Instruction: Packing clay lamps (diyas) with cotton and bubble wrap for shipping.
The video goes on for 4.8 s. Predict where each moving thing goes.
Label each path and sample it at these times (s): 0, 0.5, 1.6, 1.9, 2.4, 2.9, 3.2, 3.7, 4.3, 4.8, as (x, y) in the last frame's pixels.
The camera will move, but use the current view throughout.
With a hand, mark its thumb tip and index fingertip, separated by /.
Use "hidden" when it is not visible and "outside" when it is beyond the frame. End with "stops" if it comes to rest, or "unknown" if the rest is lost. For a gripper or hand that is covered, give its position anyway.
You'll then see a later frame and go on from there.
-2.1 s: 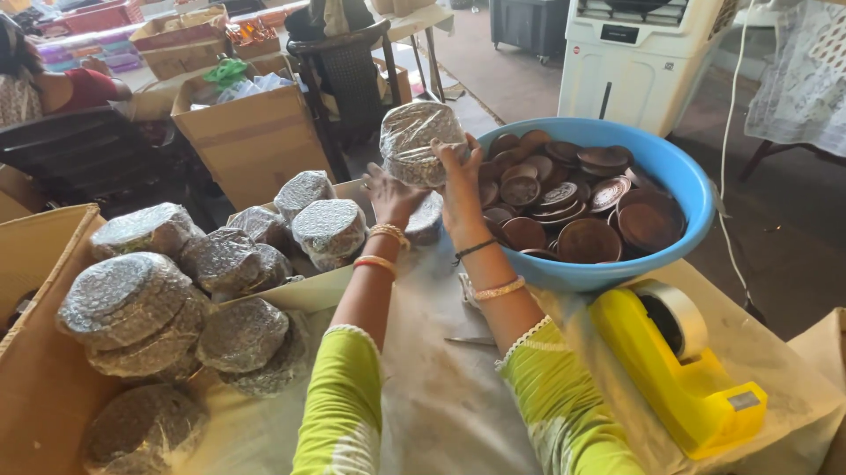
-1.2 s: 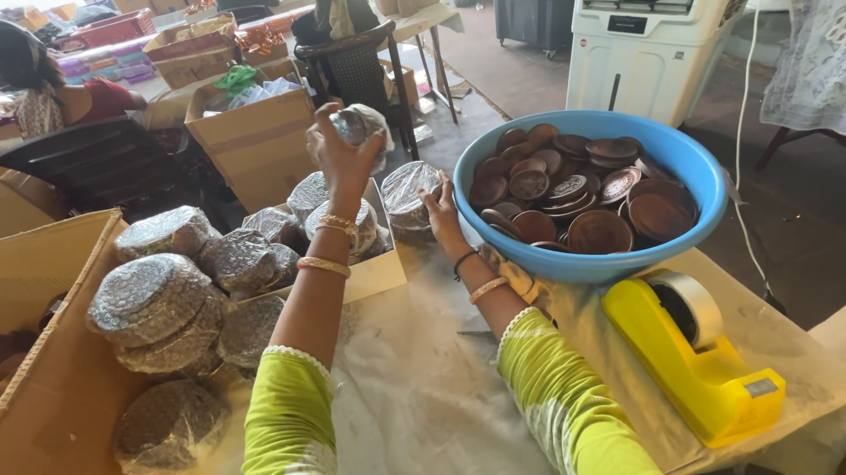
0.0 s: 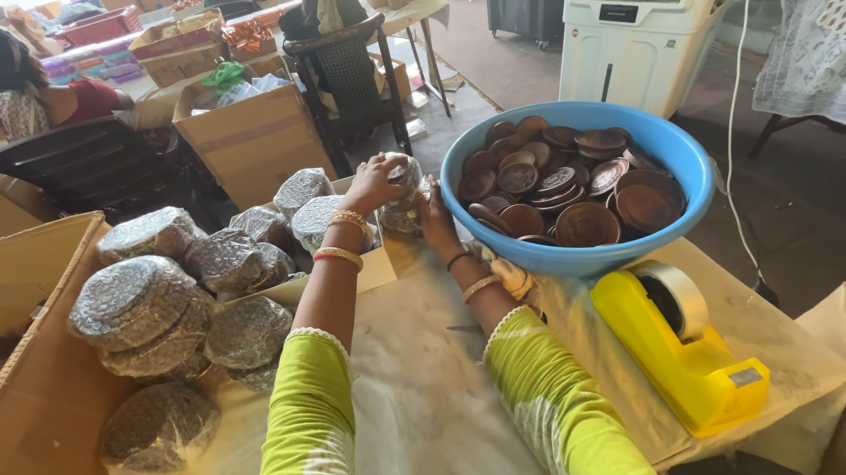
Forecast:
small bubble-wrapped bundle: (400, 175) (402, 175) (380, 181) stops
left hand: (404, 192)/(404, 158) (394, 176)/(394, 152) outside (36, 452)/(60, 424) outside outside (6, 450)/(19, 460) (7, 444)/(9, 472) (40, 430)/(56, 447) (11, 401)/(26, 397)
right hand: (418, 194)/(433, 175) (424, 191)/(437, 172) (417, 188)/(433, 170) (418, 190)/(430, 175) (417, 185)/(434, 169) (422, 187)/(431, 178) (425, 188)/(431, 179) (423, 192)/(429, 184) (398, 208)/(399, 199) (380, 218)/(385, 213)

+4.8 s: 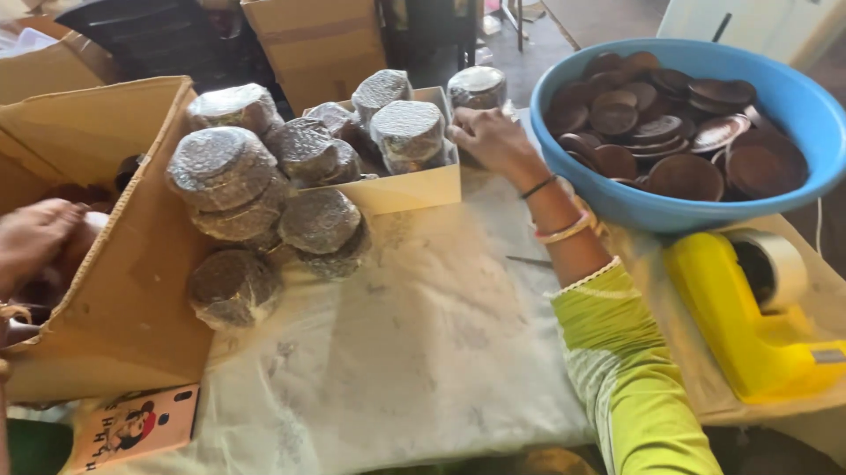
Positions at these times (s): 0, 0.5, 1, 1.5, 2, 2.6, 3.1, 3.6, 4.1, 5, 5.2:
cream wiping cloth: (594, 227) (594, 227) (594, 227) (421, 250) (388, 233) (370, 225) (366, 243) (405, 212) (349, 249) (350, 232) (352, 246)
round brown holder bowl: (77, 240) (48, 135) (433, 237) (420, 254) (412, 234) (398, 227) (386, 229) (395, 233) (380, 225) stops
left hand: (109, 228)/(119, 229) (110, 123)/(118, 133) (439, 221)/(422, 230) (412, 231)/(404, 238) (391, 215)/(382, 205) (379, 223)/(385, 191) (366, 224)/(376, 192) (357, 216)/(395, 186) (345, 216)/(381, 185) (340, 213)/(373, 178) (349, 210)/(373, 178)
right hand: (457, 126)/(461, 123) (496, 186)/(500, 169) (524, 174)/(520, 173) (411, 215)/(412, 223) (401, 248)/(404, 231) (414, 227)/(390, 206) (396, 229)/(385, 215) (423, 218)/(422, 206) (383, 276)/(378, 229) (382, 252)/(381, 217) (381, 272)/(379, 223)

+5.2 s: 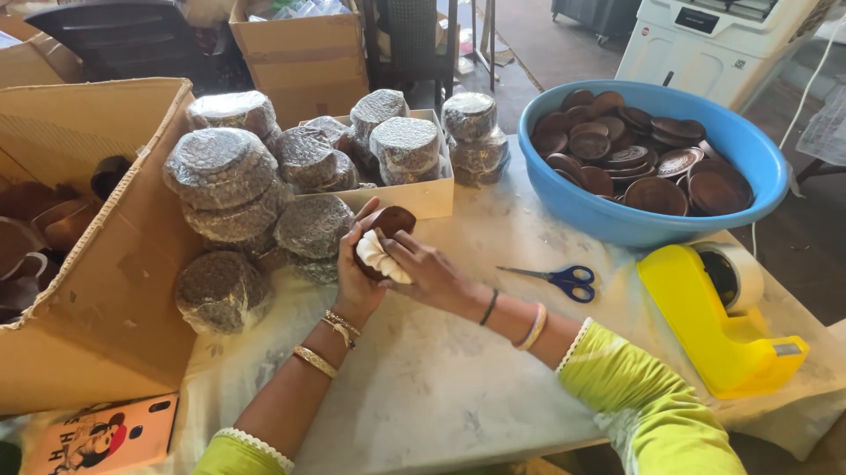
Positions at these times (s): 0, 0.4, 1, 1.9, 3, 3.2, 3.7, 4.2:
cream wiping cloth: (381, 256) (409, 260) (415, 214) (455, 224) (467, 223) (479, 221) (452, 223) hidden
round brown holder bowl: (385, 241) (406, 237) (413, 265) (432, 260) (446, 268) stops
brown shallow disc: hidden hidden hidden hidden hidden hidden (618, 154) (620, 137)
left hand: (357, 225)/(379, 195) (404, 243)/(401, 213) (398, 253)/(399, 234) (426, 259)/(423, 234) (628, 181)/(654, 166) (608, 188)/(642, 179) (625, 159)/(632, 144) (604, 127)/(624, 114)
right hand: (384, 289)/(384, 239) (409, 277)/(415, 253) (416, 218)/(421, 206) (452, 239)/(452, 211) (478, 266)/(457, 227) (498, 277)/(473, 235) (466, 261)/(447, 227) (452, 254)/(426, 224)

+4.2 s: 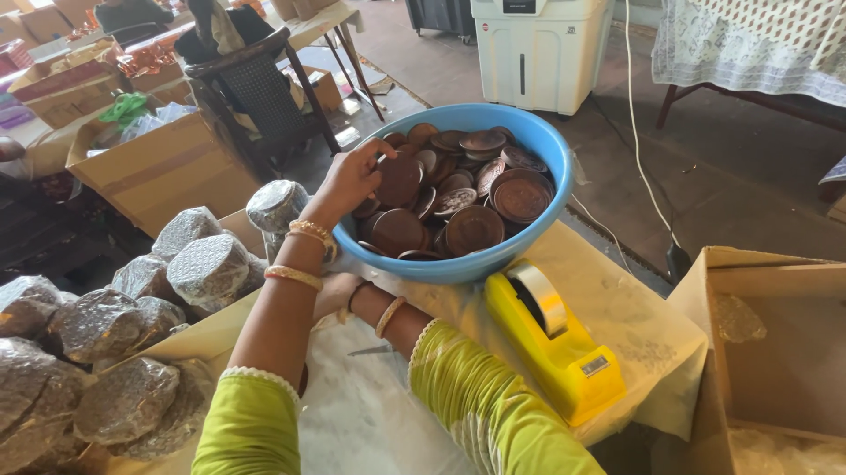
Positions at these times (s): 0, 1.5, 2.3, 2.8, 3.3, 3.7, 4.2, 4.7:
cream wiping cloth: hidden (215, 304) (219, 304) (278, 249) (292, 278) (324, 292) stops
brown shallow disc: (398, 181) (202, 371) (240, 354) (250, 374) (252, 384) stops
left hand: (378, 178)/(391, 159) (229, 377)/(190, 341) (242, 342)/(241, 323) (252, 348)/(245, 337) (237, 357)/(244, 346) (270, 386)/(274, 374) (286, 346)/(288, 336) (398, 235)/(401, 207)
right hand: (327, 330)/(290, 310) (205, 322)/(206, 303) (211, 307)/(219, 290) (258, 235)/(271, 228) (256, 273)/(285, 268) (314, 306)/(335, 286) (314, 323)/(340, 300) (341, 251)/(319, 249)

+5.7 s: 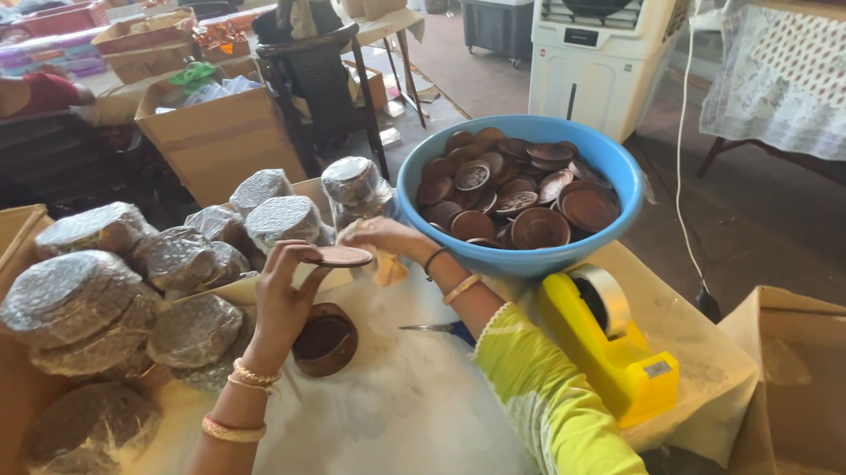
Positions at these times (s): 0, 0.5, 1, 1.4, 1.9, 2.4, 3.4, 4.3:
cream wiping cloth: (385, 260) (329, 238) (365, 231) (372, 255) (391, 268) (383, 269) hidden (413, 270)
brown shallow disc: (337, 256) (309, 268) (308, 296) (323, 333) (335, 339) stops
brown shallow disc: hidden hidden hidden hidden hidden hidden (505, 196) (396, 229)
left hand: (326, 266)/(317, 254) (324, 264)/(304, 233) (314, 281)/(307, 269) (331, 321)/(334, 308) (316, 323)/(320, 319) (376, 312)/(386, 302) (528, 198)/(523, 192) (377, 214)/(370, 212)
right hand: (347, 244)/(343, 240) (318, 245)/(307, 234) (343, 209)/(348, 209) (340, 244)/(355, 240) (359, 258)/(377, 242) (376, 284)/(381, 268) (409, 254)/(413, 232) (381, 237)/(380, 229)

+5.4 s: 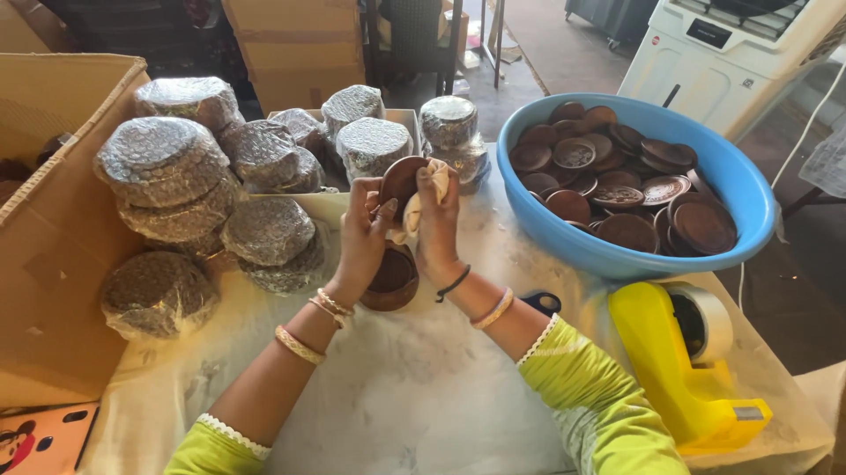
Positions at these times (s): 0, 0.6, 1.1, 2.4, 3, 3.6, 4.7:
cream wiping cloth: (426, 195) (453, 179) (452, 182) (450, 223) hidden hidden (400, 208)
brown shallow disc: (403, 189) (376, 247) (390, 264) (390, 264) (390, 264) (390, 264) hidden
brown patterned shallow disc: (617, 195) (617, 195) (617, 195) (617, 195) (617, 195) (621, 185) (385, 221)
left hand: (395, 201)/(387, 186) (376, 222)/(378, 213) (375, 239)/(386, 229) (376, 212)/(379, 207) (526, 202)/(528, 194) (602, 183)/(609, 180) (385, 203)/(392, 193)
right hand: (426, 174)/(425, 165) (462, 142)/(453, 140) (446, 151)/(442, 150) (439, 227)/(453, 222) (427, 225)/(442, 220) (447, 219)/(452, 200) (386, 204)/(387, 185)

